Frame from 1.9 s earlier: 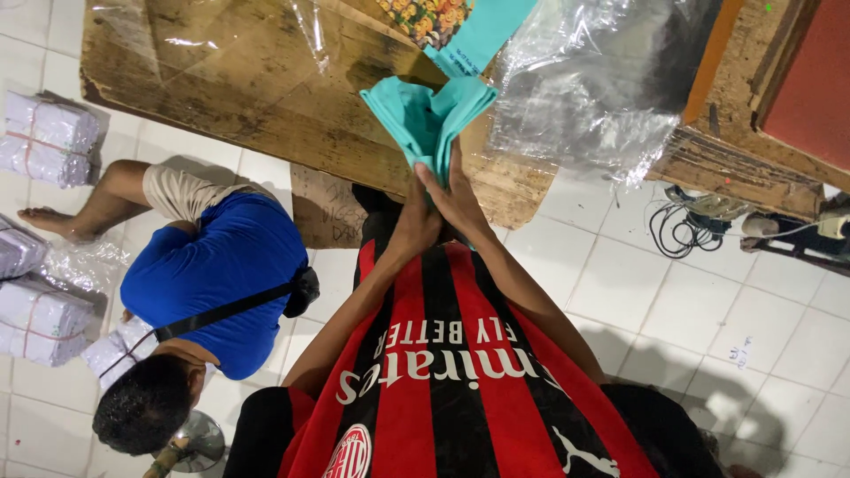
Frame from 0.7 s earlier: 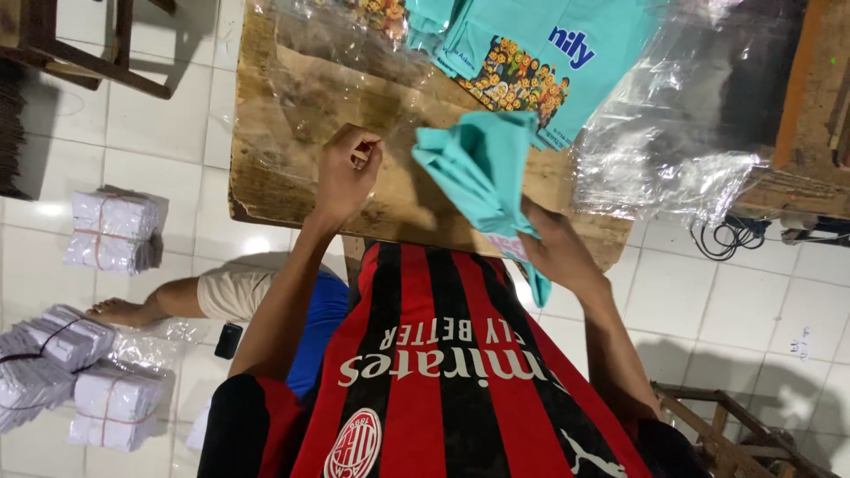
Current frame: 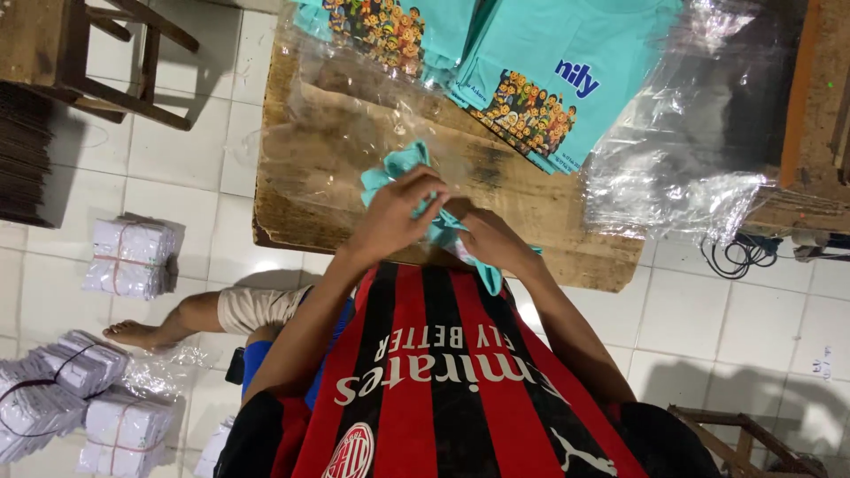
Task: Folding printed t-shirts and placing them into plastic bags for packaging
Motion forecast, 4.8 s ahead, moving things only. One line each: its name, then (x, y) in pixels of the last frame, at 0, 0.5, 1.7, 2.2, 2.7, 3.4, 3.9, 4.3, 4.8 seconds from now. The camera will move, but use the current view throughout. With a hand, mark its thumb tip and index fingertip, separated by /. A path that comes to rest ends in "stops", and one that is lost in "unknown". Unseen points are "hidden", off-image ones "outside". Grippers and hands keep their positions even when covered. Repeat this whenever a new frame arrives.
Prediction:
teal printed t-shirt: (428, 206) (407, 177) (365, 157) (360, 169) (371, 169) (371, 167) (384, 171) (393, 181) (383, 164)
clear plastic bag: (365, 139) (364, 152) (357, 159) (356, 173) (368, 173) (363, 165) (379, 173) (383, 176) (370, 157)
left hand: (440, 192)/(447, 190) (359, 214)/(317, 200) (401, 206)/(386, 199) (376, 197)/(330, 205) (377, 227)/(329, 211) (451, 234)/(446, 228) (373, 62)/(373, 70) (349, 58)/(357, 67) (343, 138)/(345, 129)
right hand: (456, 234)/(456, 230) (449, 222)/(431, 184) (399, 189)/(391, 161) (397, 196)/(389, 158) (400, 223)/(385, 189) (353, 149)/(358, 109) (361, 195)/(357, 154) (387, 175)/(388, 155) (352, 137)/(360, 93)

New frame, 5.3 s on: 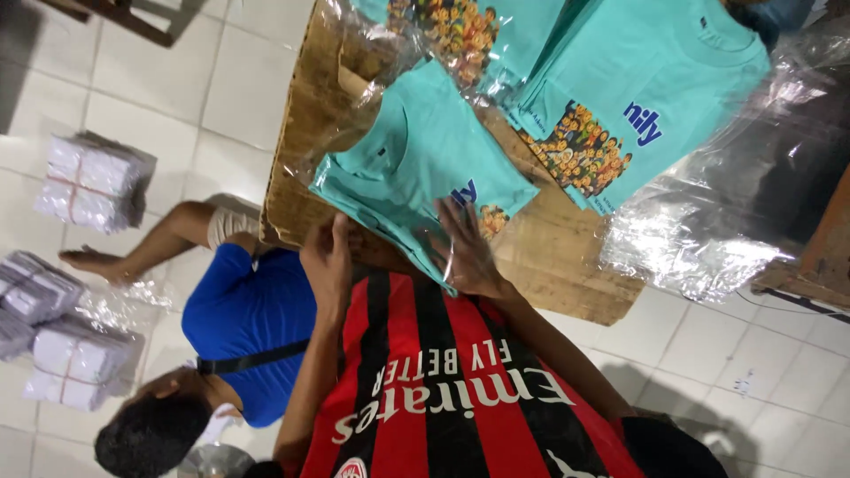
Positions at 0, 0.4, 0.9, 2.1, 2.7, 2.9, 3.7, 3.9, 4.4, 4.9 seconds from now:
teal printed t-shirt: (422, 173) (414, 170) (409, 173) (607, 115) (402, 171) (403, 193) (435, 197) (429, 189) (429, 207) (429, 199)
clear plastic bag: (417, 173) (411, 170) (407, 176) (603, 126) (402, 174) (403, 197) (435, 200) (429, 193) (430, 212) (429, 203)
left hand: (345, 216)/(346, 220) (324, 193)/(330, 209) (330, 200)/(335, 202) (502, 187)/(497, 167) (367, 223)/(359, 212) (388, 244)/(340, 212) (422, 257)/(370, 242) (406, 256)/(374, 249) (408, 254)/(400, 252) (397, 249)/(387, 239)
right hand: (428, 250)/(422, 225) (441, 221)/(436, 191) (430, 242)/(422, 216) (527, 224)/(523, 211) (477, 187)/(490, 186) (477, 206)/(479, 204) (519, 209)/(522, 185) (500, 198)/(512, 176) (495, 214)/(507, 206) (500, 210)/(503, 222)

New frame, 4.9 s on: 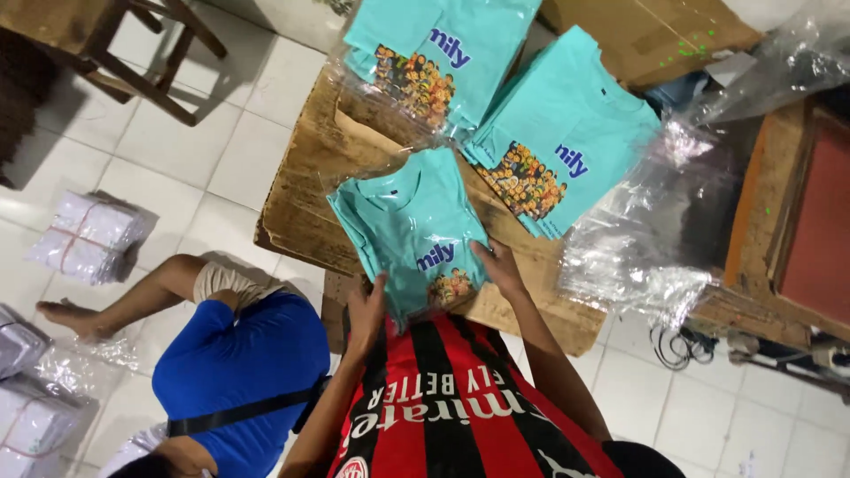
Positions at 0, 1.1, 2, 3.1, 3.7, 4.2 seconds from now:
teal printed t-shirt: (412, 232) (426, 233) (490, 171) (457, 7) (457, 18) (457, 7)
clear plastic bag: (412, 236) (425, 236) (476, 153) (451, 22) (452, 38) (450, 30)
left hand: (383, 273)/(374, 270) (409, 281)/(370, 263) (380, 163)/(383, 128) (384, 21)/outside outside outside
right hand: (472, 242)/(475, 254) (491, 249)/(492, 230) (594, 95)/(570, 101) (491, 104)/(494, 95) (483, 21)/outside (470, 11)/outside

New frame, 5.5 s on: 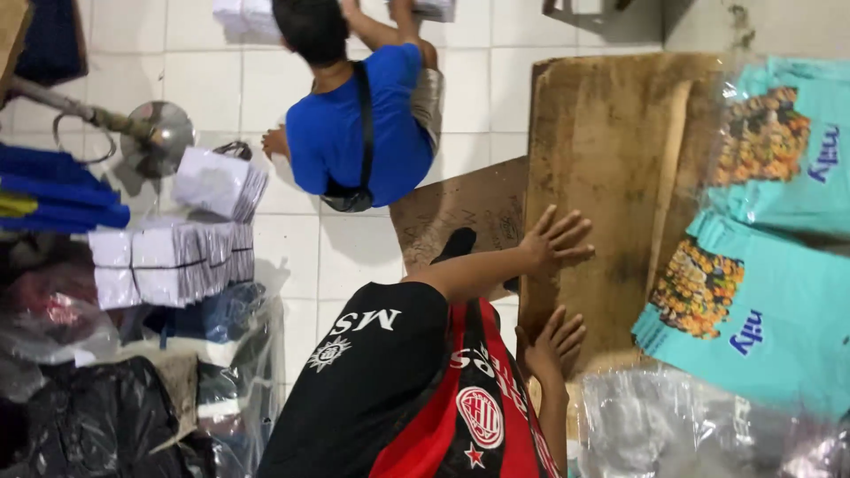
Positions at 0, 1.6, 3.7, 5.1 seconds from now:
clear plastic bag: hidden hidden outside (623, 303)
left hand: (581, 274)/(599, 252) (488, 290)/(516, 300) (542, 291)/(553, 271) (643, 258)/(640, 268)
right hand: (512, 328)/(563, 307) (586, 324)/(595, 321) outside (685, 312)/(678, 305)

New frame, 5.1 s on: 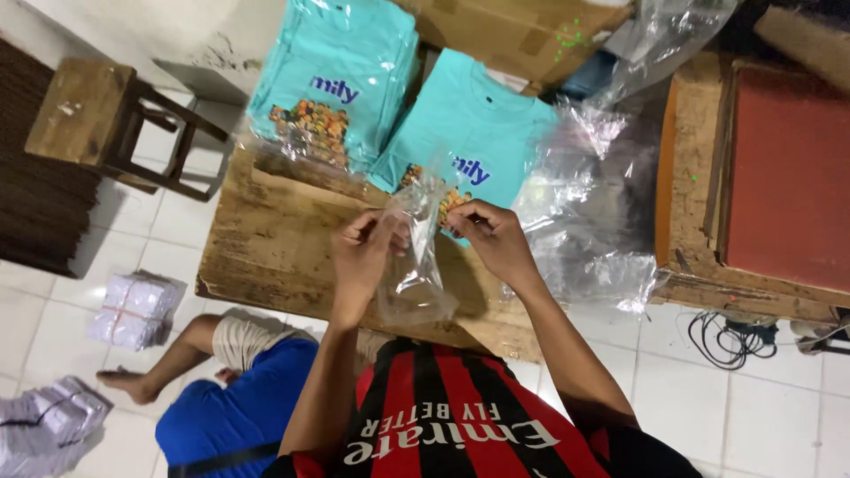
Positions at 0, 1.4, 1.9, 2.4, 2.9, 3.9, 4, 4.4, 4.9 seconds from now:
clear plastic bag: (416, 252) (303, 86) (267, 176) (264, 221) (218, 170) (263, 235) (260, 233) (272, 227) (265, 229)
left hand: (394, 215)/(401, 222) (258, 157)/(258, 146) (290, 240)/(259, 231) (216, 195)/(218, 191) (212, 239)/(205, 235) (292, 280)/(286, 281) (291, 280)/(286, 279) (296, 278)/(291, 280) (289, 262)/(288, 257)
right hand: (451, 218)/(447, 217) (341, 174)/(332, 159) (275, 234)/(273, 233) (314, 210)/(309, 199) (302, 219)/(289, 218) (346, 251)/(338, 244) (349, 247)/(340, 242) (352, 242)/(343, 238) (353, 250)/(345, 241)

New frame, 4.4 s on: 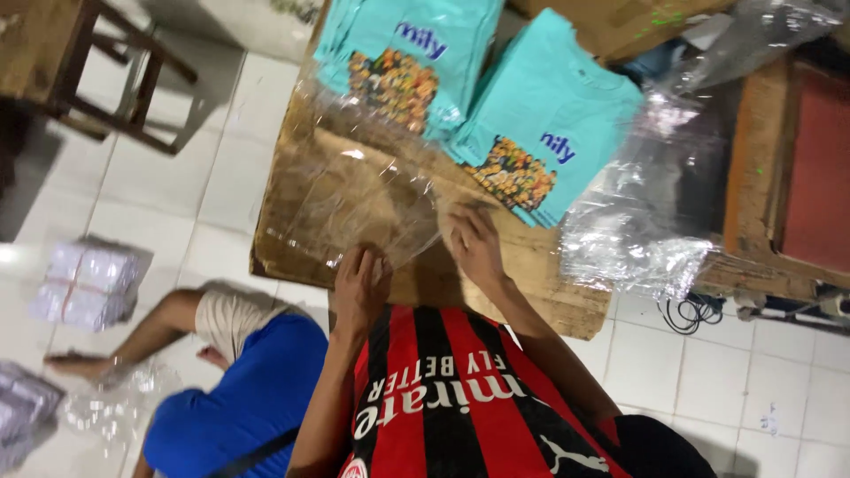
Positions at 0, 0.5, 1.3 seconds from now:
clear plastic bag: (361, 202) (368, 204) (435, 175)
left hand: (384, 259)/(380, 261) (405, 244)/(405, 238) (481, 203)/(489, 191)
right hand: (453, 223)/(445, 218) (452, 230)/(445, 220) (494, 216)/(509, 178)

